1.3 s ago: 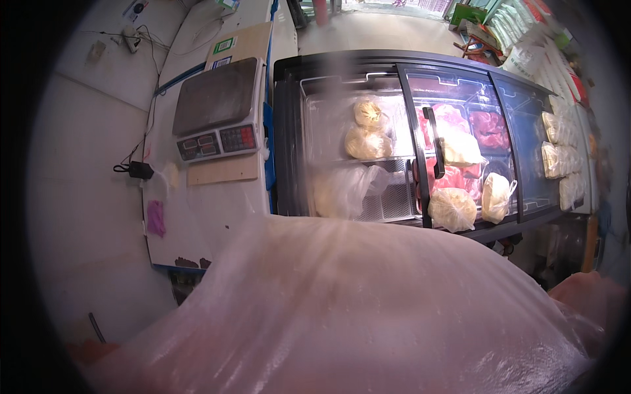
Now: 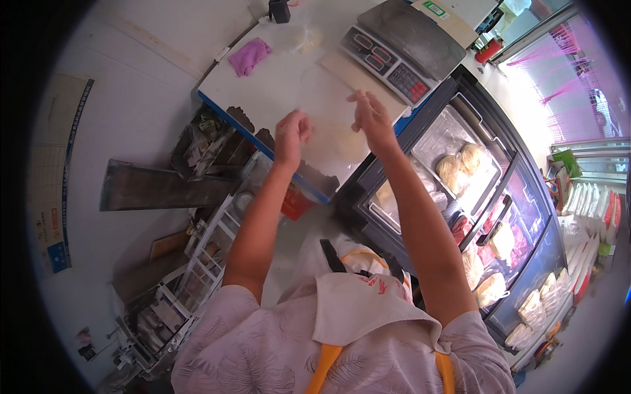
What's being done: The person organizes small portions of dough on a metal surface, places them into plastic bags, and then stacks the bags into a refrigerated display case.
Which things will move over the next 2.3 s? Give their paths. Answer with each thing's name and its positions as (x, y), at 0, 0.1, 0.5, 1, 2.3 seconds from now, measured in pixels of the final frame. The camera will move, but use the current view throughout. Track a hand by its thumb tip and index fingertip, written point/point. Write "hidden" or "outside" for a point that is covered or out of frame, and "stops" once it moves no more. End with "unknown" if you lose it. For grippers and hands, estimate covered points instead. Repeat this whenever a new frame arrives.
thin clear plastic bag: (328, 123) (325, 121) (322, 116) (330, 131) (328, 138)
left hand: (299, 112)/(307, 121) (313, 110)/(325, 118) (339, 105)/(347, 108) (339, 104)/(341, 107) (328, 142)/(332, 130)
right hand: (361, 93)/(348, 104) (357, 89)/(345, 105) (346, 101)/(339, 105) (351, 106)/(346, 111) (394, 188)/(389, 184)

